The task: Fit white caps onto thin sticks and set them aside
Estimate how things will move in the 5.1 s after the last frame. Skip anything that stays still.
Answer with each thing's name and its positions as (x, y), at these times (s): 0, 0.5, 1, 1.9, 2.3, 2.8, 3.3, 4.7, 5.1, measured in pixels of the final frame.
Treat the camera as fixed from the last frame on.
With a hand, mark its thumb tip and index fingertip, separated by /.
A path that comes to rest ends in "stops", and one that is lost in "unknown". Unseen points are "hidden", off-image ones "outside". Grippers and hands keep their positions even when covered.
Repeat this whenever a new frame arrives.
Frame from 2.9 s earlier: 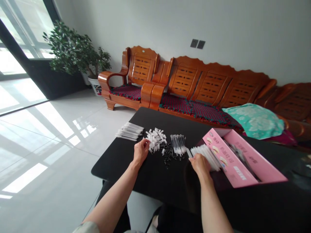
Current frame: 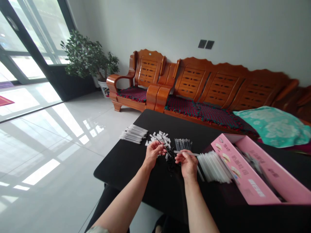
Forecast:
thin ink refill: (164, 150) (166, 150) (176, 158) hidden hidden hidden hidden hidden hidden
left hand: (163, 145)/(163, 145) (167, 150)/(171, 149) (172, 160)/(175, 160) (164, 146)/(167, 147) (169, 157)/(172, 157) (170, 159)/(172, 160) (171, 153)/(172, 152) (174, 155)/(170, 155) (173, 153)/(170, 158)
right hand: (183, 152)/(182, 151) (186, 152)/(183, 151) (191, 153)/(188, 153) (194, 153)/(193, 152) (194, 153)/(193, 152) (193, 153)/(193, 152) (186, 152)/(183, 151) (182, 152)/(179, 152) (182, 151)/(179, 152)

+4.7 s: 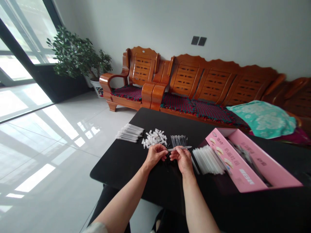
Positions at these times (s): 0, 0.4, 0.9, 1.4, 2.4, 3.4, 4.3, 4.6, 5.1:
white pen cap: hidden hidden hidden hidden hidden hidden hidden (146, 144) (156, 146)
left hand: (169, 151)/(166, 151) (169, 150)/(167, 154) (170, 151)/(167, 151) (168, 150)/(167, 149) (168, 150)/(167, 155) (169, 154)/(168, 155) (149, 143)/(148, 141) (150, 144)/(149, 143) (156, 144)/(157, 144)
right hand: (177, 147)/(175, 148) (177, 147)/(175, 148) (177, 147)/(175, 148) (177, 147)/(175, 148) (177, 147)/(175, 148) (178, 147)/(175, 149) (175, 149)/(172, 146) (176, 149)/(176, 139) (179, 147)/(175, 146)

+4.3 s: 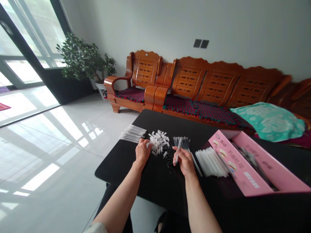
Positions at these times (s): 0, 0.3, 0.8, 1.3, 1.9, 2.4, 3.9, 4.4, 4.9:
translucent white pen barrel: (197, 165) (197, 165) (197, 165) (197, 165) (197, 165) (197, 165) (197, 165) (194, 159) (197, 153)
white pen cap: hidden (148, 145) (159, 147) (161, 148) (166, 151) (170, 153) hidden hidden hidden
left hand: (151, 144)/(150, 142) (153, 145)/(152, 144) (159, 145)/(159, 145) (161, 146)/(161, 147) (166, 151)/(166, 151) (170, 153)/(170, 156) (145, 138)/(145, 136) (151, 142)/(153, 143) (153, 144)/(154, 144)
right hand: (178, 150)/(174, 148) (179, 150)/(179, 141) (181, 149)/(178, 148) (178, 150)/(175, 148) (177, 150)/(174, 149) (179, 149)/(176, 150) (181, 148)/(177, 147) (196, 161)/(197, 164) (198, 153)/(197, 156)

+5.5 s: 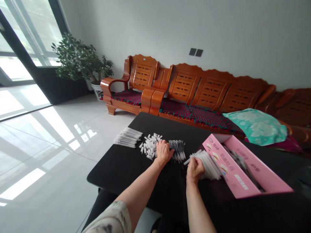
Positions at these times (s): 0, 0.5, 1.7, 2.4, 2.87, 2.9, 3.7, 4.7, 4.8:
translucent white pen barrel: (193, 157) (192, 157) (183, 147) (186, 149) (184, 148) (183, 148) (183, 150) (177, 151) (175, 152)
left hand: (174, 150)/(170, 149) (173, 150)/(171, 150) (161, 151)/(160, 154) (162, 155)/(161, 158) (162, 155)/(161, 157) (162, 155)/(161, 157) (162, 154)/(160, 156) (165, 153)/(164, 154) (164, 152)/(165, 153)
right hand: (192, 158)/(192, 158) (192, 157)/(191, 158) (182, 147)/(182, 148) (185, 149)/(185, 149) (182, 149)/(182, 150) (182, 149)/(182, 150) (182, 150)/(182, 151) (175, 151)/(175, 151) (174, 153)/(173, 151)

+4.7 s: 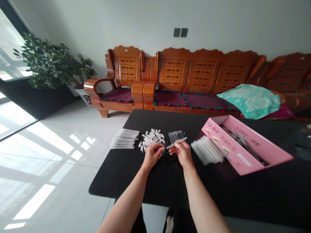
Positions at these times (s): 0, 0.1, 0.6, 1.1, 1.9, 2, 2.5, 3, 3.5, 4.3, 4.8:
translucent white pen barrel: (177, 143) (175, 145) (184, 142) (184, 142) (181, 142) (179, 143) (176, 144) stops
left hand: (165, 148)/(164, 149) (164, 147)/(165, 148) (160, 148)/(161, 148) (164, 155)/(166, 154) (163, 149)/(163, 146) stops
right hand: (175, 144)/(175, 143) (174, 145)/(174, 144) (185, 143)/(184, 140) (184, 143)/(184, 140) (181, 143)/(180, 141) (179, 143)/(178, 141) (175, 144)/(175, 143) (174, 145)/(174, 143) stops

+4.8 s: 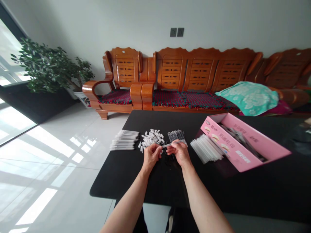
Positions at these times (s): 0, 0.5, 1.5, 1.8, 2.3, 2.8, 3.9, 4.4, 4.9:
translucent white pen barrel: (173, 144) (173, 144) (173, 144) (174, 144) (174, 144) (174, 144) (176, 142) (172, 144) (166, 147)
left hand: (163, 147)/(162, 151) (164, 148)/(162, 148) (163, 147)/(162, 150) (161, 146)/(161, 151) (162, 147)/(162, 152) (165, 150)/(162, 150) (163, 152)/(163, 152) (161, 147)/(162, 143) (151, 142)/(151, 140)
right hand: (172, 144)/(172, 144) (172, 143)/(172, 145) (172, 143)/(172, 145) (172, 143)/(172, 144) (172, 143)/(172, 145) (172, 143)/(172, 144) (175, 143)/(175, 143) (173, 145)/(169, 142) (169, 149)/(163, 147)

